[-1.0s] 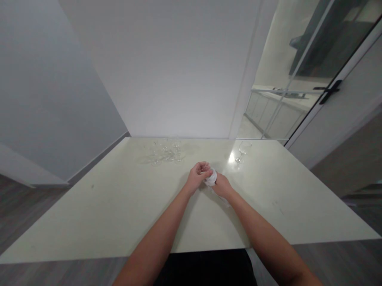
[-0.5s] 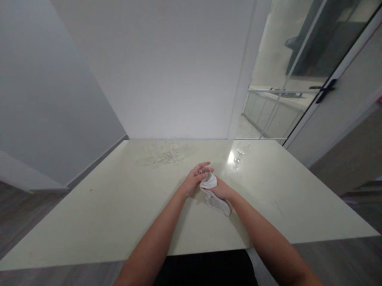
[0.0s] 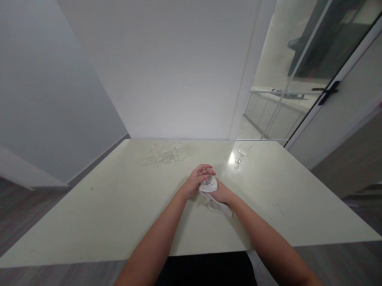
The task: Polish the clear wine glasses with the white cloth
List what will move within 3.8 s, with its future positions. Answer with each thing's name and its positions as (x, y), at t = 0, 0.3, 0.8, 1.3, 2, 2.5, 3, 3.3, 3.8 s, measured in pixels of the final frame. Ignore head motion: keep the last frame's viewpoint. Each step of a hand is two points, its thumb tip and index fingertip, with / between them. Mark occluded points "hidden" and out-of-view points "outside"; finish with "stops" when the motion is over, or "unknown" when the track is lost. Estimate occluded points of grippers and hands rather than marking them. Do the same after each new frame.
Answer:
white cloth: (212, 193) (214, 191) (213, 190) (215, 189) (214, 190) (213, 180) (218, 177) (212, 179) (214, 183)
clear wine glass: (207, 177) (210, 175) (208, 175) (210, 173) (208, 173) (200, 168) (194, 168) stops
left hand: (209, 179)/(212, 169) (210, 173)/(210, 166) (212, 174)/(210, 165) (213, 176)/(209, 166) (214, 175)/(209, 166) (197, 162)/(200, 160) (183, 161)/(193, 163) (187, 161)/(197, 164) (191, 162)/(195, 161)
right hand: (203, 192)/(202, 185) (205, 187)/(205, 182) (203, 186)/(202, 179) (205, 183)/(203, 175) (204, 184)/(201, 176) (212, 174)/(210, 172) (219, 169)/(216, 167) (210, 180)/(209, 174) (218, 168)/(212, 171)

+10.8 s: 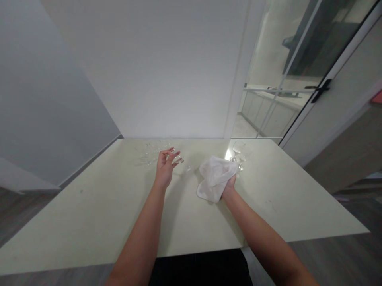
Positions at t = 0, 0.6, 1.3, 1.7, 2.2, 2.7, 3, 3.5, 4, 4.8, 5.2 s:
white cloth: (215, 178) (210, 184) (212, 184) stops
clear wine glass: (174, 159) (204, 172) (206, 172) (207, 173) (209, 173) (205, 171) (208, 172) (207, 172) (207, 172) (209, 174) (208, 170)
left hand: (173, 155)/(172, 155) (206, 170)/(209, 161) (207, 177)/(207, 165) (206, 172)/(203, 177) (209, 179)/(209, 174) (199, 169)/(197, 169) (205, 173)/(202, 175) (207, 174)/(203, 173) (208, 176)/(205, 171) (212, 180)/(210, 173) (204, 172)/(203, 170)
right hand: (231, 165)/(222, 163) (209, 172)/(208, 171) (214, 167)/(214, 164) (213, 169)/(217, 162) (220, 164)/(220, 165) (213, 168)/(217, 163) (218, 165)/(220, 164) (218, 165)/(218, 164) (217, 165)/(220, 163) (223, 164)/(224, 164) (219, 166)/(224, 162)

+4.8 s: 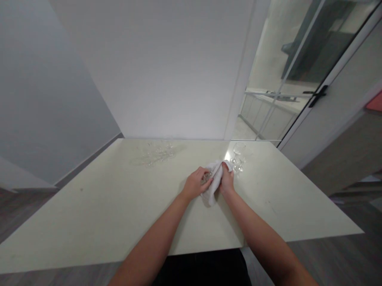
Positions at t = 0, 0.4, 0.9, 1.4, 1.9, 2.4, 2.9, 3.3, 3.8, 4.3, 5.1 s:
left hand: (212, 180)/(210, 173) (205, 172)/(204, 171) (205, 170)/(205, 177) (211, 177)/(209, 175) (210, 177)/(207, 170) (211, 178)/(209, 172) (213, 178)/(210, 177) (211, 179)/(210, 177) (212, 178)/(210, 177) (213, 178)/(209, 181) (212, 178)/(209, 178)

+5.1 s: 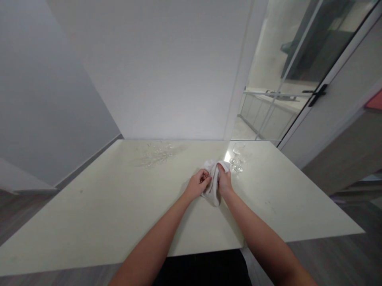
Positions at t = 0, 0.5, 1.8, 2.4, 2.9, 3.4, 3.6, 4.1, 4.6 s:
left hand: (212, 179)/(209, 179) (214, 182)/(213, 175) (210, 176)/(208, 174) (208, 174)/(205, 176) (211, 179)/(206, 175) (211, 179)/(208, 171) (210, 175)/(208, 176) stops

